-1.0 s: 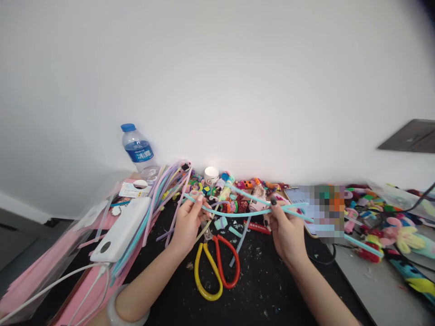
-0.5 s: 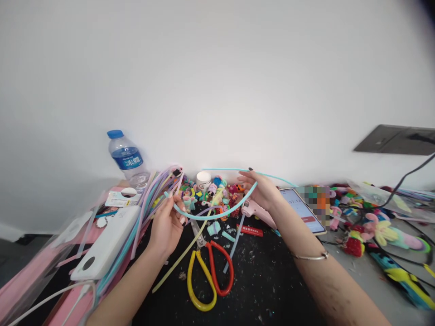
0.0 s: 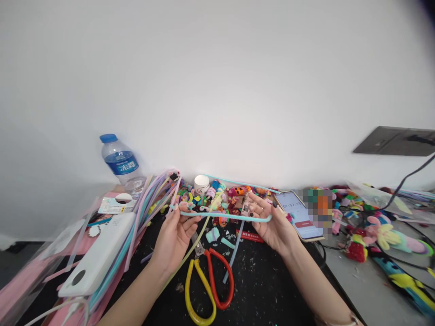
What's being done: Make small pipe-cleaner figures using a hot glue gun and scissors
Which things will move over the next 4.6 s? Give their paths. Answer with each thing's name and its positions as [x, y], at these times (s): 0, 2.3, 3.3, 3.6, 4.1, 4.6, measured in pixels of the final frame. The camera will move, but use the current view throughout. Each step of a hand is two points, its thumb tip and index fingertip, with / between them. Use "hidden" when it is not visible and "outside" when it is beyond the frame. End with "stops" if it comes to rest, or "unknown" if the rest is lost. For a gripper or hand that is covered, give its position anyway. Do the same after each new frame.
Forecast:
long light-blue pipe cleaner: [223, 216] [253, 236] [292, 239] [289, 238] [282, 241] [281, 253]
short light-blue pipe cleaner piece: [228, 243] [228, 243] [221, 236] [218, 233] [215, 235] [223, 249]
left hand: [180, 211]/[186, 207] [181, 239]/[179, 224] [224, 235]/[228, 240] [218, 233]/[218, 233] [218, 234]/[221, 242] [225, 239]/[225, 250]
right hand: [272, 205]/[255, 193] [255, 232]/[256, 244] [261, 228]/[262, 240] [257, 231]/[256, 242] [249, 236]/[249, 247] [237, 250]/[241, 262]

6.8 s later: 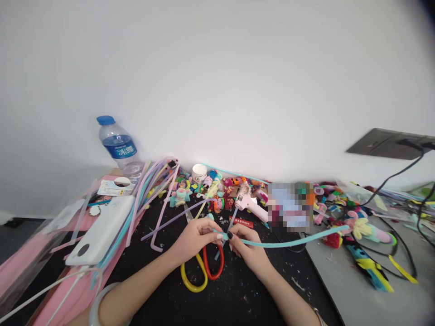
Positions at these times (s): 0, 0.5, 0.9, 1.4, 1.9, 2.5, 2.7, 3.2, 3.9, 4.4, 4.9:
long light-blue pipe cleaner: [285, 244] [294, 248] [302, 274] [301, 269] [282, 274] [280, 276] [282, 277] [290, 282] [280, 278] [292, 278] [258, 217]
left hand: [223, 237]/[222, 235] [222, 235]/[223, 233] [222, 235]/[221, 237] [221, 232]/[221, 234] [222, 232]/[226, 230] [222, 232]/[222, 241] [223, 232]/[221, 243] [224, 235]/[224, 238] [222, 226]/[220, 235] [224, 232]/[221, 239] [227, 245]/[220, 250]
right hand: [229, 234]/[230, 243] [228, 234]/[230, 243] [227, 236]/[226, 245] [227, 235]/[222, 239] [227, 235]/[223, 240] [227, 235]/[219, 240] [226, 238]/[220, 248] [226, 239]/[225, 250] [228, 240]/[227, 250] [226, 241]/[226, 252] [231, 234]/[235, 248]

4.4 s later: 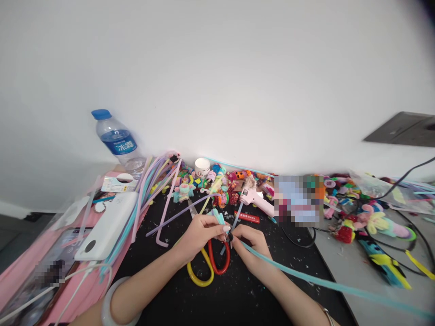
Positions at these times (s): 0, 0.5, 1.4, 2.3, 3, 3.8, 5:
long light-blue pipe cleaner: [302, 276] [266, 212] [242, 195] [261, 203] [266, 200] [273, 219] [271, 224]
left hand: [229, 228]/[227, 234] [233, 241]/[226, 245] [235, 253]/[220, 258] [230, 243]/[221, 245] [231, 241]/[221, 245] [227, 241]/[224, 246] [227, 236]/[224, 242]
right hand: [232, 237]/[232, 248] [237, 230]/[241, 244] [233, 234]/[239, 249] [234, 229]/[238, 245] [235, 229]/[239, 243] [235, 231]/[235, 242] [236, 231]/[235, 242]

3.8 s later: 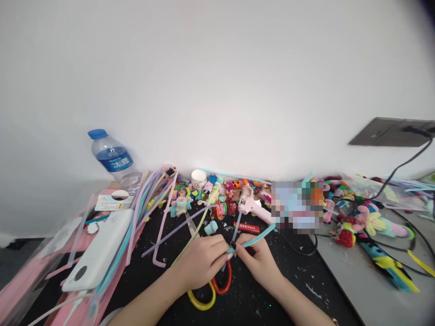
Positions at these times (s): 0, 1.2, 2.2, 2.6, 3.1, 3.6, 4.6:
long light-blue pipe cleaner: [272, 227] [270, 233] [279, 243] [280, 252] [280, 255] [275, 262] [243, 226]
left hand: [228, 254]/[224, 260] [227, 248]/[224, 255] [225, 239]/[225, 241] [222, 232]/[221, 233] [224, 237]/[223, 232] [226, 237]/[228, 241] [237, 277]/[228, 285]
right hand: [234, 243]/[236, 255] [236, 242]/[235, 255] [236, 241]/[237, 257] [238, 241]/[240, 257] [236, 241]/[237, 257] [233, 245]/[237, 261] [231, 253]/[237, 269]

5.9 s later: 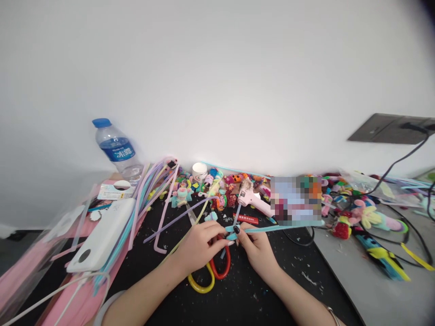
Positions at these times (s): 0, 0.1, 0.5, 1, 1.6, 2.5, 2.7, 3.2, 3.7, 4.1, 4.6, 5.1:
long light-blue pipe cleaner: [268, 229] [269, 233] [255, 224] [257, 230] [253, 230] [254, 242] [254, 242] [252, 240] [245, 247] [246, 245] [244, 244] [241, 230]
left hand: [227, 238]/[228, 236] [226, 236]/[230, 229] [230, 244]/[225, 254] [233, 248]/[227, 257] [229, 243]/[222, 250] [225, 230]/[226, 230] [224, 228]/[225, 230] [226, 232]/[227, 218] [226, 221]/[225, 236] [229, 230]/[230, 230] [230, 230]/[227, 233] [230, 235]/[223, 241]
right hand: [235, 229]/[237, 246] [234, 230]/[235, 246] [233, 232]/[236, 247] [230, 235]/[232, 249] [235, 232]/[237, 240] [234, 231]/[238, 242] [234, 232]/[238, 243] [236, 230]/[242, 242] [230, 237]/[234, 249] [230, 235]/[235, 247] [228, 236]/[227, 248] [235, 230]/[236, 246]

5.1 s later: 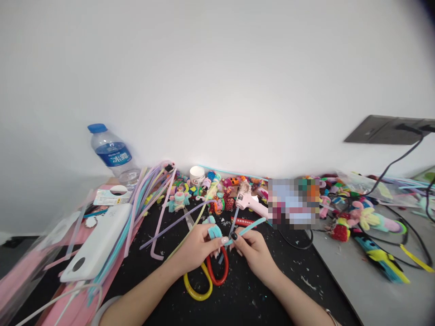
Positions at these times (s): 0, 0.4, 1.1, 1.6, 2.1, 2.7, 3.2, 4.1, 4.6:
long light-blue pipe cleaner: [238, 235] [229, 246] [232, 234] [232, 233] [229, 238] [229, 248] [228, 251] [223, 241] [221, 239]
left hand: [228, 240]/[220, 246] [232, 266]/[225, 267] [227, 244]/[227, 250] [225, 242]/[227, 250] [225, 242]/[224, 252] [231, 254]/[230, 253] [230, 253]/[222, 261] [222, 234]/[225, 232] [220, 231]/[221, 235]
right hand: [232, 234]/[233, 251] [225, 246]/[229, 264] [232, 231]/[233, 248] [232, 232]/[235, 249] [231, 234]/[238, 249] [232, 235]/[238, 252] [230, 238]/[233, 250] [231, 234]/[232, 245] [228, 237]/[228, 249]

